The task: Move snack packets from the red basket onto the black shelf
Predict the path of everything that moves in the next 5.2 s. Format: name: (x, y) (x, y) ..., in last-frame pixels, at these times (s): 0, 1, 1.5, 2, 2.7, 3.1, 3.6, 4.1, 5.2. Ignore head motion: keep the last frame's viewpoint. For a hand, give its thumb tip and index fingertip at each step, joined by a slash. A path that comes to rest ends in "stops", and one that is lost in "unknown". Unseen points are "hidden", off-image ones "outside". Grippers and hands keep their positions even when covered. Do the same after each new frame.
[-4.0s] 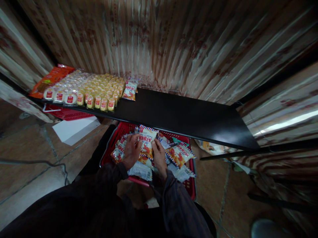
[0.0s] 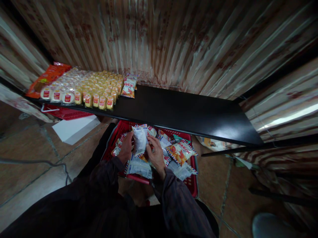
white snack packet with striped edges: (140, 139) (149, 138) (148, 137) (145, 135) (135, 121) (128, 115) (127, 105) (126, 100) (127, 93)
left hand: (134, 132)/(137, 134) (141, 140)/(144, 135) (142, 140)/(142, 133) (139, 141)/(139, 133) (132, 130)/(133, 124) (126, 123)/(127, 117) (124, 114)/(125, 109) (122, 107)/(122, 103) (124, 104)/(124, 97)
right hand: (148, 144)/(146, 137) (149, 144)/(149, 135) (153, 142)/(152, 135) (148, 142)/(152, 134) (137, 129)/(143, 123) (134, 120)/(137, 117) (133, 107)/(135, 108) (131, 102)/(135, 101) (132, 97)/(135, 96)

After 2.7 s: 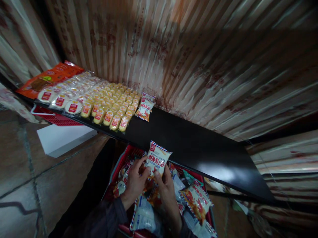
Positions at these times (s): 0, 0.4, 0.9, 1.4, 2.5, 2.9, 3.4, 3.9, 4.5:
white snack packet with striped edges: (156, 161) (150, 152) (150, 138) (147, 129) (146, 118) (146, 116) (145, 115) stops
left hand: (148, 168)/(148, 158) (142, 157)/(142, 148) (141, 145)/(142, 138) (138, 135)/(139, 129) (139, 129)/(139, 121) (140, 127)/(140, 117) stops
right hand: (156, 171)/(160, 159) (155, 157)/(154, 151) (154, 141)/(152, 139) (151, 132)/(152, 129) (149, 122)/(150, 121) (149, 120)/(150, 117) (148, 119)/(149, 116) (146, 118)/(148, 115) (145, 118)/(151, 114)

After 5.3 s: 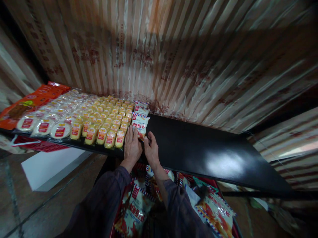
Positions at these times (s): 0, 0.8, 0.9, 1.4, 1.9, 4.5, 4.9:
white snack packet with striped edges: (135, 209) (135, 209) (135, 209) (135, 209) (136, 204) (148, 207) (151, 209)
left hand: (138, 140)/(136, 128) (138, 178)/(143, 166) (137, 188)/(142, 177) (135, 210)/(134, 191) (134, 213)/(130, 195) (145, 211)/(147, 207) (151, 217)/(149, 204)
right hand: (146, 137)/(149, 132) (151, 164)/(149, 156) (153, 172)/(151, 164) (158, 207)/(154, 195) (152, 220)/(147, 207) (164, 211)/(157, 216) (166, 210)/(158, 215)

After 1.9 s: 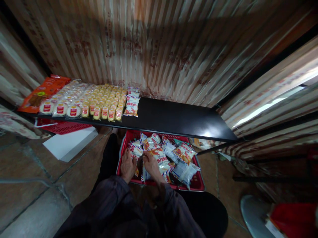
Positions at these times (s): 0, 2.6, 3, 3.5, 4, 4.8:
white snack packet with striped edges: (136, 157) (143, 155) (145, 156) (146, 153) (150, 151) (149, 151)
left hand: (134, 158)/(130, 150) (140, 150)/(141, 150) (144, 152)/(142, 149) (143, 151)/(142, 149) (146, 157)/(144, 147) (140, 158)/(141, 146)
right hand: (145, 157)/(142, 152) (151, 150)/(148, 154) (153, 149)/(149, 155) (152, 149)/(148, 150) unknown

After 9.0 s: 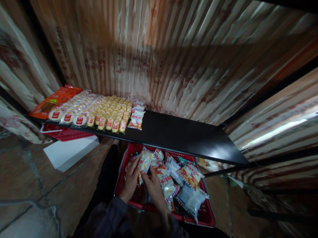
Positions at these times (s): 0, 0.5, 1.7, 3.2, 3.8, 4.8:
white snack packet with striped edges: (145, 163) (144, 161) (144, 158) (140, 148) (139, 141) (140, 130)
left hand: (140, 166)/(139, 158) (139, 166)/(137, 157) (139, 156)/(139, 155) (135, 145)/(135, 147) (133, 140)/(134, 140) (133, 137)/(131, 132)
right hand: (142, 171)/(143, 163) (144, 167)/(145, 159) (149, 161)/(148, 156) (144, 150)/(142, 149) (143, 143)/(142, 141) (142, 135)/(143, 132)

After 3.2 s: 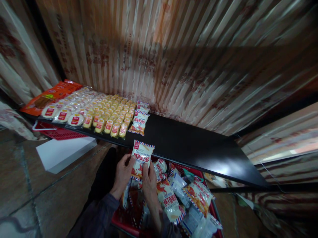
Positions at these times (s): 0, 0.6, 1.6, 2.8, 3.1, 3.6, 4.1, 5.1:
white snack packet with striped edges: (141, 159) (140, 150) (142, 137) (140, 130) (139, 129) (139, 129) (139, 129) (140, 126)
left hand: (136, 156)/(136, 157) (133, 148)/(134, 148) (133, 144)/(132, 138) (133, 141)/(134, 134) (134, 141)/(136, 133) (136, 139)/(135, 130) (137, 139)/(136, 128) (142, 133)/(142, 122)
right hand: (146, 163)/(143, 159) (144, 153)/(144, 149) (144, 143)/(145, 139) (142, 136)/(143, 133) (142, 135)/(142, 133) (141, 135)/(142, 132) (144, 130)/(146, 127) (150, 121)/(150, 119)

